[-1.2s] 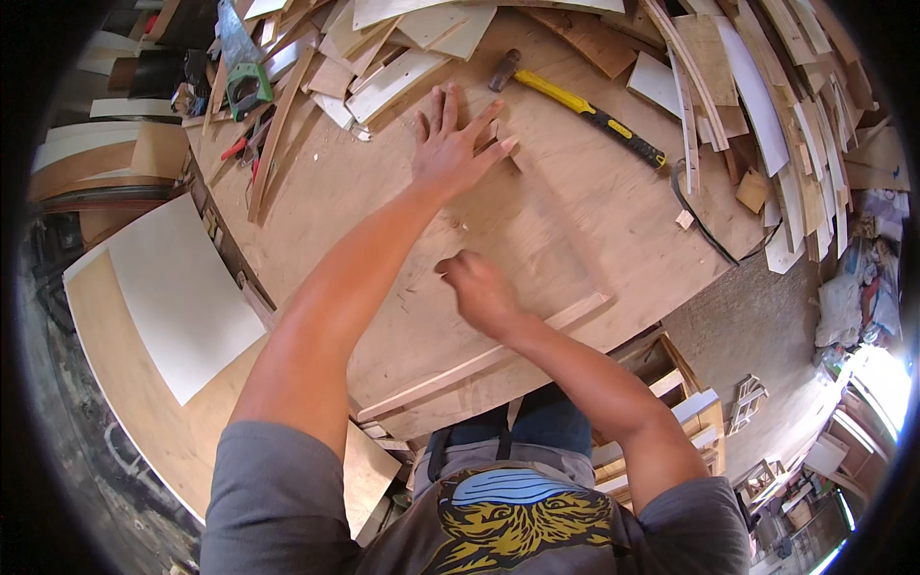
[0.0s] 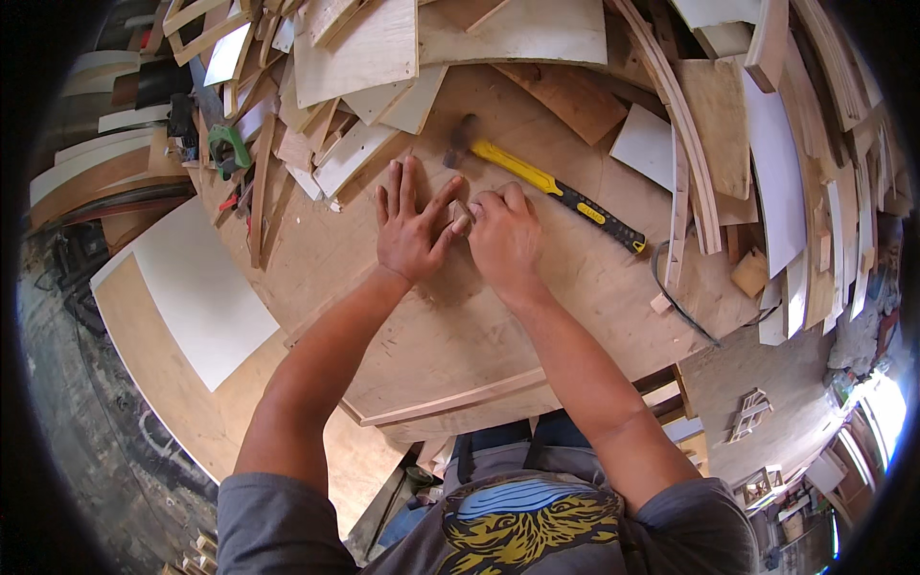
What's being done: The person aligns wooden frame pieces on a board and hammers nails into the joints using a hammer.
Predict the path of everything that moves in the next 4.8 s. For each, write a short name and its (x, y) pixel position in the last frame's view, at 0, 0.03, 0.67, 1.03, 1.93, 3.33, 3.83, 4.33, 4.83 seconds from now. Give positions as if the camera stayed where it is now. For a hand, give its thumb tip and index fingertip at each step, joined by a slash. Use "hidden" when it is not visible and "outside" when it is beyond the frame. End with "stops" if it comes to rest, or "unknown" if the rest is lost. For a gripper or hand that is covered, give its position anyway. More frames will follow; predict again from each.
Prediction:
yellow and black hammer: (546, 184) (546, 184) (546, 184) (546, 184) (546, 184) (581, 235) (516, 264) stops
right hand: (475, 207)/(478, 209) (475, 208)/(477, 208) (476, 212)/(478, 210) (477, 214)/(477, 208) (477, 212)/(480, 212) (580, 293)/(598, 268) (511, 318)/(536, 281) stops

